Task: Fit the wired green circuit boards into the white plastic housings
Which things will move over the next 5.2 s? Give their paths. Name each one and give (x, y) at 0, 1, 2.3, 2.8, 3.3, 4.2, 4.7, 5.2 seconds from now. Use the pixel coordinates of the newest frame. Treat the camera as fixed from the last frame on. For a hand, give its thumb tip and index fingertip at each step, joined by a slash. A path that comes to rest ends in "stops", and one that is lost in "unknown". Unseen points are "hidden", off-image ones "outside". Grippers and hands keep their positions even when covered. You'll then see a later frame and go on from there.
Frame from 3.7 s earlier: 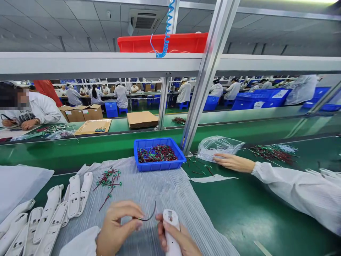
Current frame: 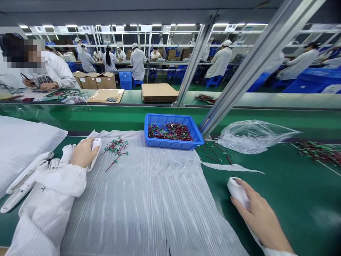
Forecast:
white plastic housing: (242, 198) (257, 216) stops
white plastic housing: (94, 151) hidden (182, 237) (183, 238) (178, 238) (170, 225) (169, 225) (232, 204)
wired green circuit board: hidden hidden (167, 209) (170, 218) (169, 204) (163, 199) (157, 202) (221, 184)
right hand: (234, 193)/(236, 179) (211, 246)/(188, 203) (173, 228)/(165, 214) (175, 227)/(168, 215) (167, 237)/(163, 211) (168, 228)/(161, 200) (166, 226)/(157, 196) (227, 201)/(223, 181)

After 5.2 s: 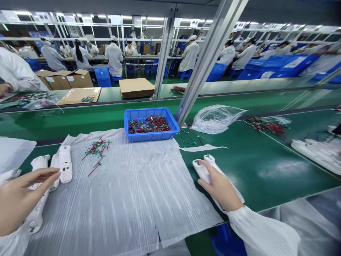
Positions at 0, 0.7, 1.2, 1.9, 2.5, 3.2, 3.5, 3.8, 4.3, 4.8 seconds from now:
white plastic housing: (207, 178) (217, 184) stops
white plastic housing: (66, 164) (65, 164) (129, 226) (141, 221) (145, 206) (136, 235) (136, 237) (138, 236) (140, 229) (133, 216)
wired green circuit board: (198, 163) (207, 162) stops
wired green circuit board: hidden hidden hidden (93, 155) (109, 196) (116, 205) (114, 208) (114, 210) (112, 217) (120, 200)
left hand: (58, 173)/(58, 172) (72, 146)/(67, 143) (125, 179)/(124, 179) (100, 153)/(102, 153) (120, 196)/(117, 193) (121, 203)/(124, 206) (117, 208)/(122, 211) (118, 210)/(122, 214) (123, 215)/(118, 209) (125, 200)/(112, 176)
right hand: (203, 176)/(199, 160) (203, 178)/(204, 166) (119, 213)/(118, 207) (131, 205)/(131, 199) (138, 201)/(139, 190) (125, 231)/(123, 223) (125, 233)/(122, 231) (129, 233)/(128, 236) (131, 235)/(130, 232) (136, 218)/(126, 197)

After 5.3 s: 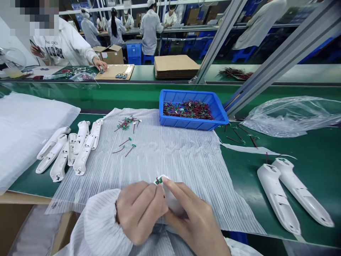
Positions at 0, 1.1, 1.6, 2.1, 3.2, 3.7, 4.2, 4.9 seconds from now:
white plastic housing: (172, 199) (263, 176) (281, 194) stops
white plastic housing: (84, 154) (76, 156) (170, 209) (187, 216) (193, 217) (196, 222) (198, 225) (187, 203)
wired green circuit board: (159, 181) (262, 162) (271, 165) stops
wired green circuit board: (134, 146) (134, 146) (134, 146) (133, 145) (178, 181) (182, 185) (182, 192) (179, 183)
left hand: (158, 187)/(163, 189) (79, 162)/(66, 152) (147, 155)/(150, 158) (133, 147)/(135, 147) (178, 185)/(180, 180) (170, 185)/(181, 184) (181, 193)/(174, 170) (176, 179)/(170, 170)
right hand: (168, 203)/(159, 179) (250, 172)/(266, 154) (155, 191)/(154, 172) (166, 188)/(163, 177) (167, 194)/(167, 202) (169, 199)/(171, 209) (172, 213)/(170, 219) (166, 209)/(179, 183)

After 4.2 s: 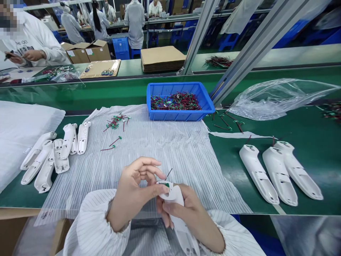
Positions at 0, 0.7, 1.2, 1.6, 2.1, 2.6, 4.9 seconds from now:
white plastic housing: (179, 217) (170, 196) (169, 196) (194, 176) (190, 203) (173, 192) (271, 156)
wired green circuit board: (166, 185) (166, 176) (180, 164) (192, 154) (172, 170) (166, 175) (264, 142)
left hand: (167, 185)/(160, 164) (163, 172)/(158, 164) (163, 172)/(167, 173) unknown
right hand: (161, 206)/(159, 213) (157, 202)/(167, 176) (166, 197)/(160, 178) (191, 173)/(186, 163) (192, 188)/(188, 178) (171, 196)/(168, 177) (260, 156)/(263, 142)

